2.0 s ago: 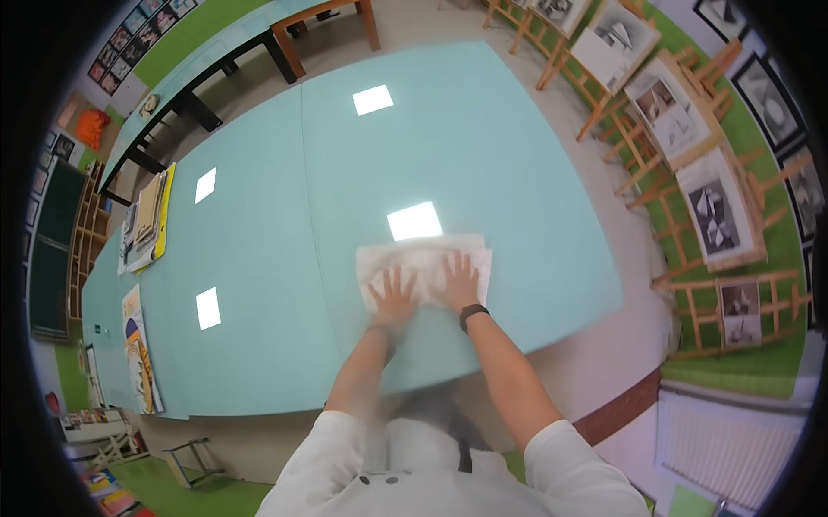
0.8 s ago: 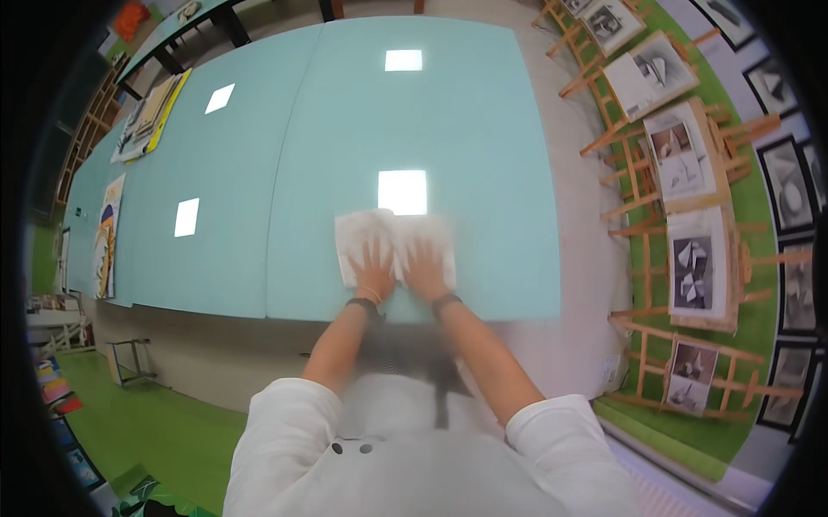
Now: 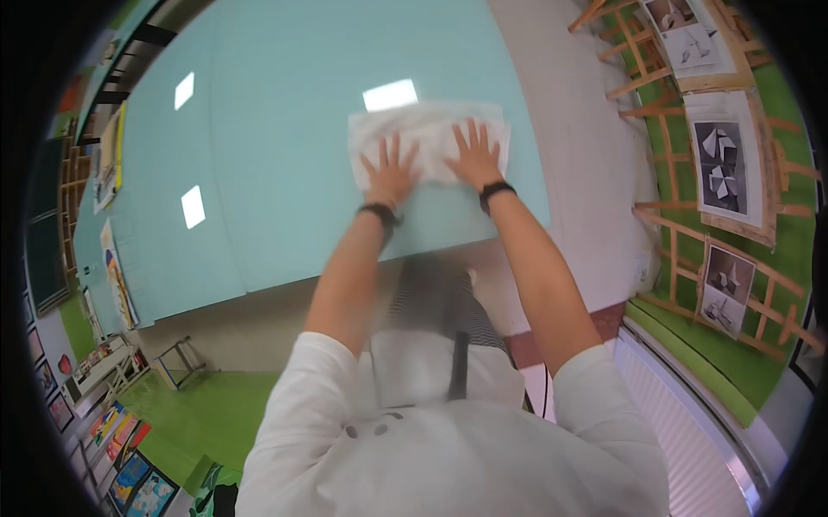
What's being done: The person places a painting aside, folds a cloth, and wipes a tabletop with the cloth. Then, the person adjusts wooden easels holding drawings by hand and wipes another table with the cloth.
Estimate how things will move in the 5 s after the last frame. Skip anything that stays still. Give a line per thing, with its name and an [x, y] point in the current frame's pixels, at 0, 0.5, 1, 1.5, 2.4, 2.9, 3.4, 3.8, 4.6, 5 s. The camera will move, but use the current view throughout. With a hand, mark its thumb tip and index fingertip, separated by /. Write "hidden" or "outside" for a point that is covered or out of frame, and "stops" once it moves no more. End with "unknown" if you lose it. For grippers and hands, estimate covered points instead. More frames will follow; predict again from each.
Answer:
white cloth: [430, 145] [416, 34] [422, 33] [471, 87] [469, 85] [433, 77] [468, 194] [490, 247] [310, 254] [275, 258]
right hand: [445, 160]/[456, 127] [422, 45]/[435, 24] [429, 39]/[439, 20] [486, 101]/[485, 77] [489, 108]/[488, 80] [462, 92]/[464, 63] [493, 207]/[485, 174] [527, 262]/[509, 234] [331, 266]/[298, 257] [282, 271]/[268, 263]

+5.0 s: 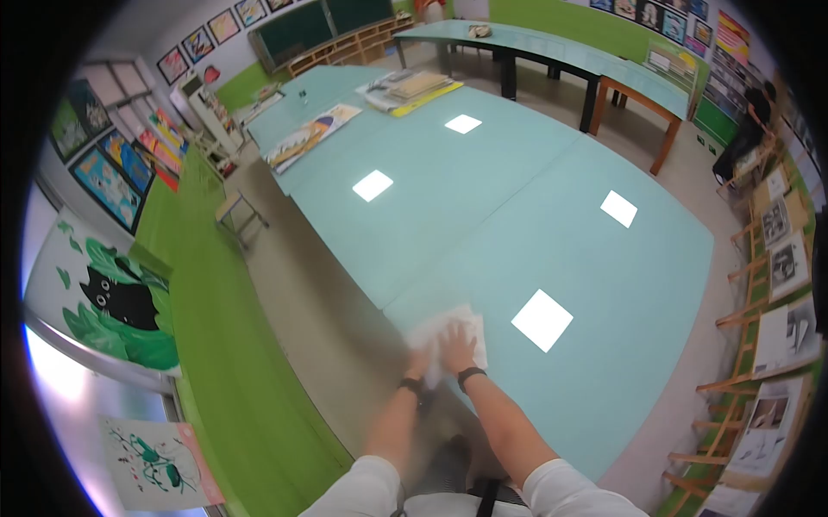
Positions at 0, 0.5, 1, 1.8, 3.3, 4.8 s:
white cloth: [448, 339] [545, 452] [601, 467] [588, 379] [608, 480] [594, 352]
left hand: [432, 342]/[427, 337] [527, 458]/[509, 445] [589, 482]/[587, 471] [594, 389]/[591, 368] [602, 496]/[592, 483] [601, 351]/[584, 343]
right hand: [442, 351]/[441, 334] [538, 475]/[547, 454] [594, 479]/[609, 460] [595, 379]/[604, 358] [604, 499]/[610, 480] [607, 354]/[600, 330]

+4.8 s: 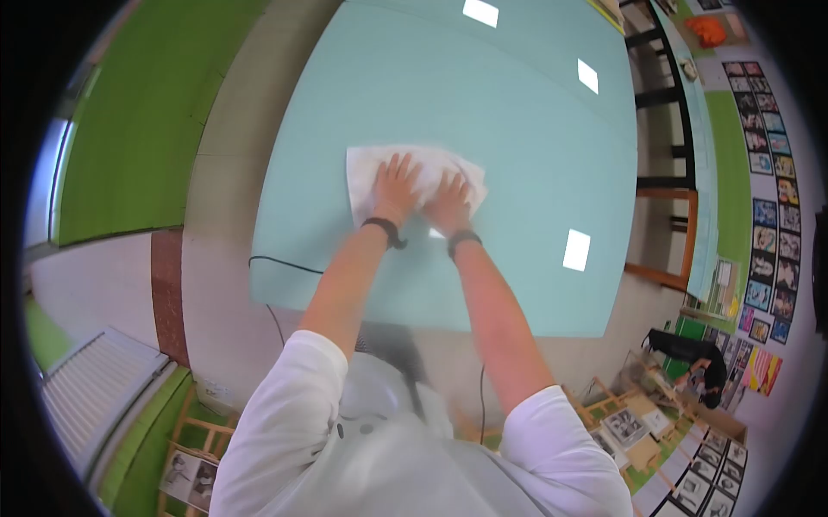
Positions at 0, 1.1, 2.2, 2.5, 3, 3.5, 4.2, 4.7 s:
white cloth: [414, 184] [440, 332] [492, 331] [526, 324] [556, 216] [557, 179] [571, 321] [602, 324]
left hand: [419, 193]/[418, 164] [422, 341]/[426, 318] [475, 353]/[494, 340] [516, 342]/[527, 319] [555, 233]/[561, 209] [561, 195]/[564, 174] [567, 329]/[571, 311] [594, 335]/[603, 318]
right hand: [420, 204]/[443, 176] [455, 349]/[467, 326] [497, 351]/[515, 326] [529, 344]/[547, 323] [559, 233]/[573, 213] [561, 200]/[572, 178] [576, 333]/[584, 317] [599, 339]/[612, 324]

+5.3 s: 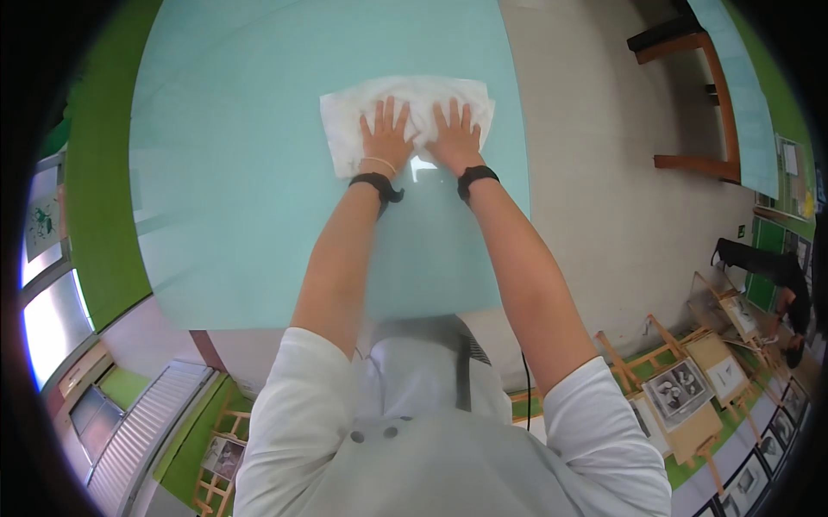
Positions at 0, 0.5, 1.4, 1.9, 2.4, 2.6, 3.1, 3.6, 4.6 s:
white cloth: [406, 121] [402, 109] [517, 332] [527, 304] [494, 222] [472, 199] [465, 204] [539, 217] [326, 229]
left hand: [416, 137]/[406, 105] [408, 125]/[400, 95] [518, 337]/[509, 317] [525, 317]/[516, 291] [507, 228]/[481, 205] [492, 203]/[461, 182] [489, 205]/[456, 194] [569, 217]/[543, 221] [342, 212]/[315, 229]
right hand: [423, 143]/[437, 105] [419, 135]/[429, 101] [535, 356]/[543, 335] [548, 329]/[553, 305] [534, 242]/[524, 206] [516, 219]/[495, 175] [511, 216]/[483, 177] [563, 190]/[532, 183] [356, 204]/[310, 208]

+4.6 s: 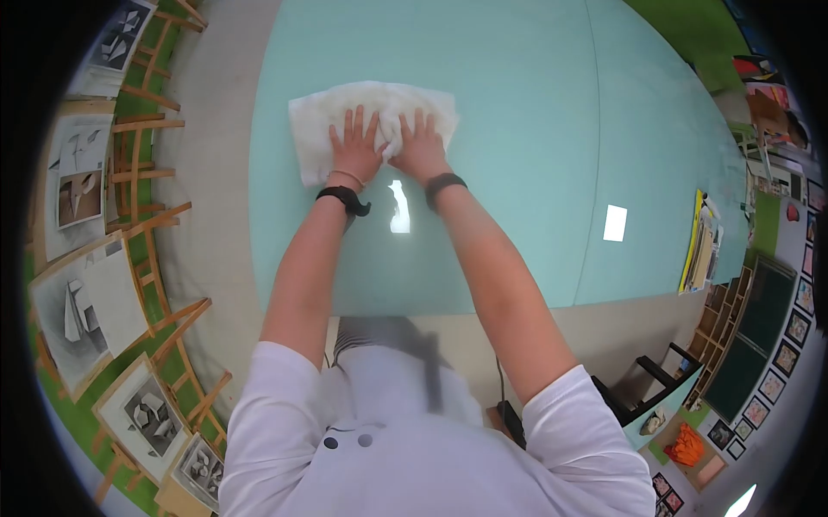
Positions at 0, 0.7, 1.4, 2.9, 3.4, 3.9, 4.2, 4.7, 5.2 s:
white cloth: [373, 127] [417, 262] [540, 328] [611, 215] [654, 287] [657, 279] [637, 260] [569, 292] [648, 242]
left hand: [385, 146]/[376, 115] [429, 276]/[415, 248] [539, 348]/[543, 322] [608, 228]/[610, 204] [646, 301]/[652, 282] [655, 302]/[663, 286] [634, 282]/[638, 266] [587, 306]/[579, 300] [646, 262]/[649, 249]
right hand: [389, 162]/[400, 115] [434, 286]/[446, 253] [546, 338]/[557, 320] [619, 228]/[625, 208] [657, 303]/[665, 290] [661, 286]/[669, 276] [640, 257]/[650, 235] [561, 292]/[558, 267] [647, 238]/[650, 222]

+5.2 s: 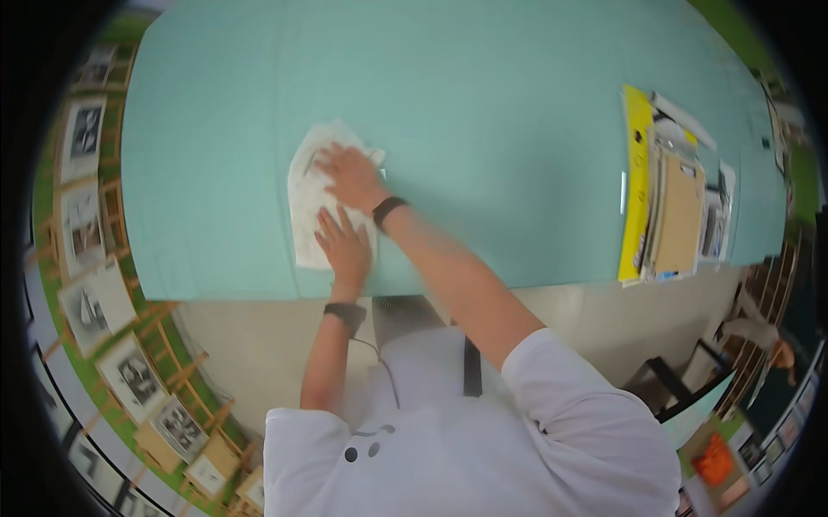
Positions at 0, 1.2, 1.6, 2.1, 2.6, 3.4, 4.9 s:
white cloth: [331, 196] [354, 273] [282, 306] [546, 294] [527, 295] [230, 352] [124, 279]
left hand: [360, 228]/[338, 207] [353, 316]/[351, 298] [305, 338]/[298, 327] [532, 323]/[535, 318] [495, 338]/[503, 327] [243, 378]/[239, 368] [117, 318]/[119, 314]
right hand: [327, 190]/[318, 163] [377, 269]/[371, 234] [296, 310]/[277, 287] [552, 309]/[540, 296] [529, 311]/[534, 281] unknown

